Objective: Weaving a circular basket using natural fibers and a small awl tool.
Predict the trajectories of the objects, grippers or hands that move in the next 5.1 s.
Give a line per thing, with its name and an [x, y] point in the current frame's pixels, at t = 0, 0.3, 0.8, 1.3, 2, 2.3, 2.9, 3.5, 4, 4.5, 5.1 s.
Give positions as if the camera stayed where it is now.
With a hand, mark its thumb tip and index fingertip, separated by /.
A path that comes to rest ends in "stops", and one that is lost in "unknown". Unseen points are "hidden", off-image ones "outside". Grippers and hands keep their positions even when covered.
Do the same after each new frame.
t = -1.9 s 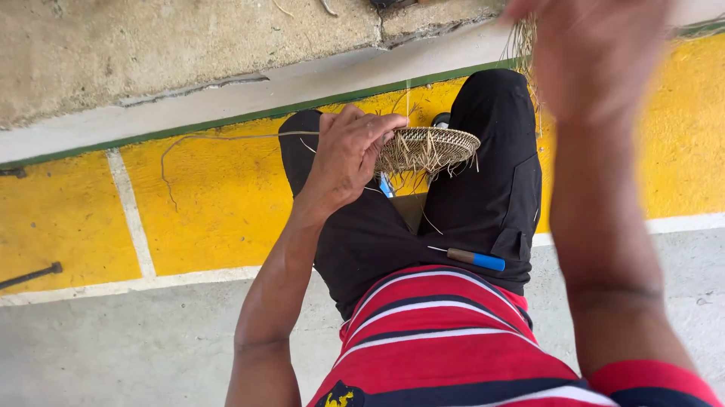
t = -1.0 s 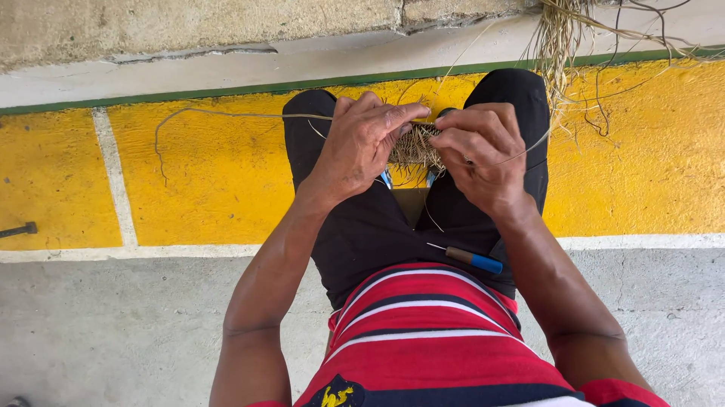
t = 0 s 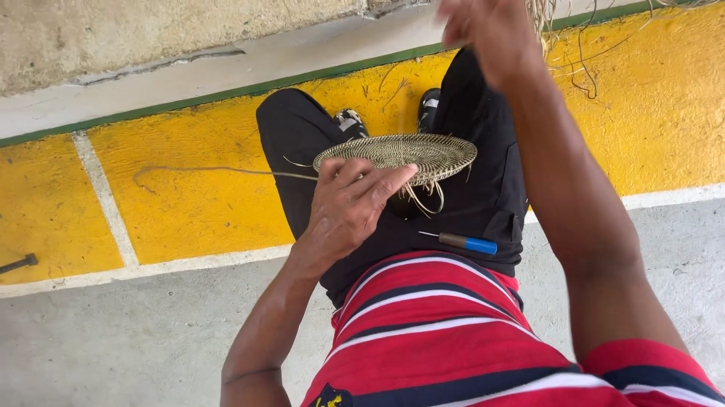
round woven fiber basket: [397, 158] [411, 157] [410, 128] [411, 130] [396, 168] [398, 169] [409, 160] [395, 132] stops
thin pale weaving fiber strand: [431, 206] [486, 183] [397, 74] [403, 80] [413, 88] [408, 114] [410, 116] [435, 54] [512, 45] [461, 28] [518, 125]
left hand: [393, 190]/[416, 166] [399, 160]/[415, 138] [400, 126]/[416, 111] [392, 121]/[396, 80] [379, 181]/[378, 172] [383, 201]/[376, 188] [408, 171]/[407, 155] [403, 95]/[410, 89] [400, 98]/[421, 80] [396, 98]/[420, 81] [400, 105]/[424, 88]
right hand: outside/[447, 14] [407, 123]/[403, 121] outside/[388, 16] unknown

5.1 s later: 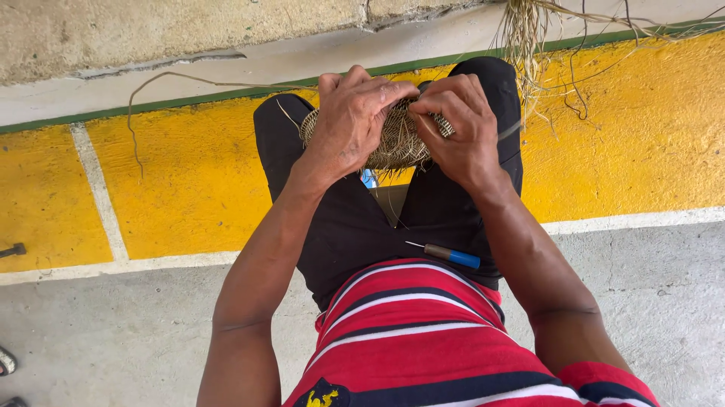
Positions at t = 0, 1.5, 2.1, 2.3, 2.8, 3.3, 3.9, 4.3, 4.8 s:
round woven fiber basket: [387, 133] [389, 132] [391, 126] [390, 129] [383, 130] [383, 131] [388, 140] [391, 148] [390, 151]
thin pale weaving fiber strand: [510, 130] [407, 44] [408, 35] [408, 32] [410, 22] [428, 28] [466, 207] [448, 223] [423, 214]
left hand: [393, 107]/[416, 91] [397, 104]/[417, 94] [396, 95]/[416, 89] [396, 95]/[408, 83] [383, 100]/[401, 87] [378, 101]/[403, 85] [390, 119]/[412, 103] [393, 135]/[415, 113] [394, 141]/[414, 117]
right hand: [419, 112]/[423, 102] outside unknown

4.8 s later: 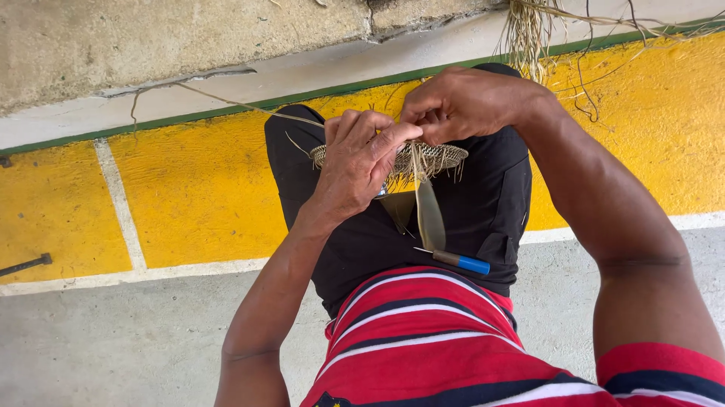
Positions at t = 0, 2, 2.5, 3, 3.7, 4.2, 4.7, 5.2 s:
round woven fiber basket: [397, 159] [405, 138] [394, 137] [391, 140] [395, 162] stops
thin pale weaving fiber strand: [431, 220] [430, 45] [423, 46] [446, 19] [474, 237] [487, 248] [479, 237] [454, 238]
left hand: [400, 149]/[419, 126] [408, 98]/[409, 79] [384, 111]/[408, 97] [384, 112]/[409, 93] [398, 156]/[396, 140] [397, 167]/[394, 156] [396, 162]/[394, 154] [400, 155]/[397, 144]
right hand: [423, 137]/[409, 130] outside [431, 102]/[438, 92] [420, 116]/[424, 114] [413, 146]/[403, 138] [411, 158]/[412, 156] [411, 154]/[404, 151] [414, 142]/[412, 141]

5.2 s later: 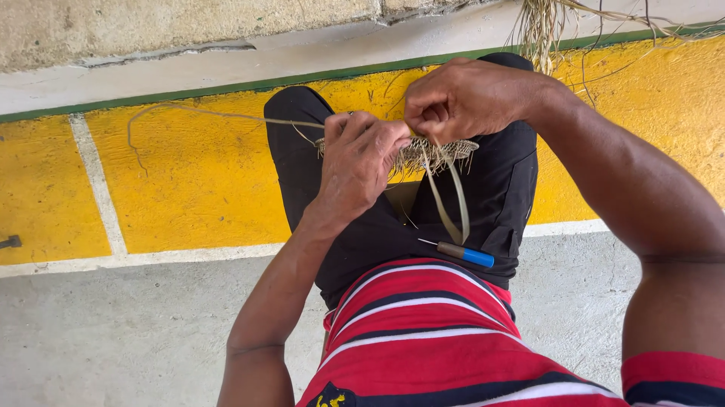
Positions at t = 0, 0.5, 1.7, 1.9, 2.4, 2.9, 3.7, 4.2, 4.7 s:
round woven fiber basket: [401, 153] [403, 141] [407, 138] [409, 136] [412, 140] [404, 156] [401, 170] [398, 167] [394, 165]
thin pale weaving fiber strand: [459, 232] [474, 131] [455, 159] [452, 163] [430, 146] [407, 128] [406, 106] [382, 98] [394, 97]
left hand: [408, 145]/[406, 135] [414, 124]/[416, 115] [410, 127]/[423, 112] [407, 126]/[423, 112] [413, 134]/[426, 123] [387, 162]/[384, 129] [389, 188]/[383, 173] [380, 186]/[372, 178] [395, 193]/[360, 187]
right hand: [421, 133]/[419, 131] [433, 94]/[433, 75] unknown

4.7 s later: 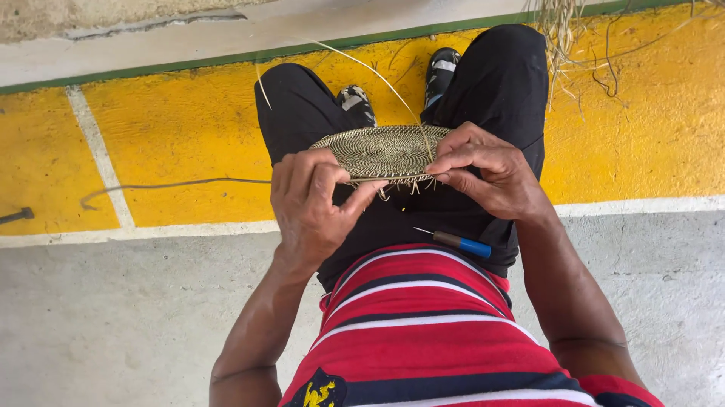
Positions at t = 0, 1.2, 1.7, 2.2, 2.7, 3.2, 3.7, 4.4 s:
round woven fiber basket: [383, 154] [386, 106] [392, 106] [397, 107] [390, 106] [392, 110] [399, 138] [401, 131]
thin pale weaving fiber strand: [383, 79] [444, 15] [432, 43] [434, 1] [431, 9] [496, 27] [473, 80] [425, 149]
left hand: [383, 184]/[344, 179] [398, 50]/[407, 45] [414, 59]/[414, 58] [405, 67]/[410, 59] [404, 64]/[406, 61] [405, 74]/[405, 74] [396, 136]/[400, 125] [403, 126]/[406, 115]
right hand: [439, 182]/[431, 173] outside outside [449, 91]/[467, 80] [444, 82]/[458, 77] [424, 90]/[432, 85] [426, 105]/[417, 98] [430, 79]/[428, 78]

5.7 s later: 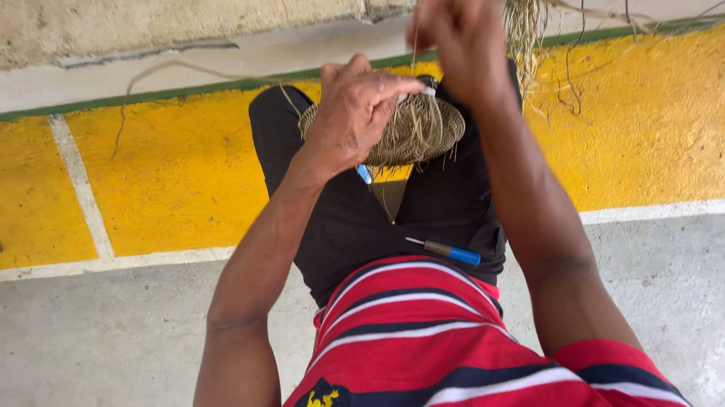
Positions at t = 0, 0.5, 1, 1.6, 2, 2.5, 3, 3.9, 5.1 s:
round woven fiber basket: [387, 130] [392, 126] [392, 125] [398, 130] [400, 132] [404, 147] [404, 150] [382, 145] [372, 139]
blue-handled awl: [450, 252] [450, 252] [450, 252] [449, 230] [427, 188] [430, 203] [446, 194] [439, 256] [439, 256]
thin pale weaving fiber strand: [428, 113] [475, 86] [441, 79] [397, 70] [337, 37] [343, 72] [286, 89] [258, 83] [422, 50]
left hand: [402, 91]/[421, 84] [406, 97]/[428, 87] [393, 99]/[393, 83] [406, 120]/[399, 91] [406, 139]/[403, 114] [411, 159]/[411, 134] [413, 160]/[414, 138] [396, 132]/[393, 104] [382, 100]/[399, 90]
right hand: [421, 33]/[424, 44] [445, 15]/[431, 24] unknown

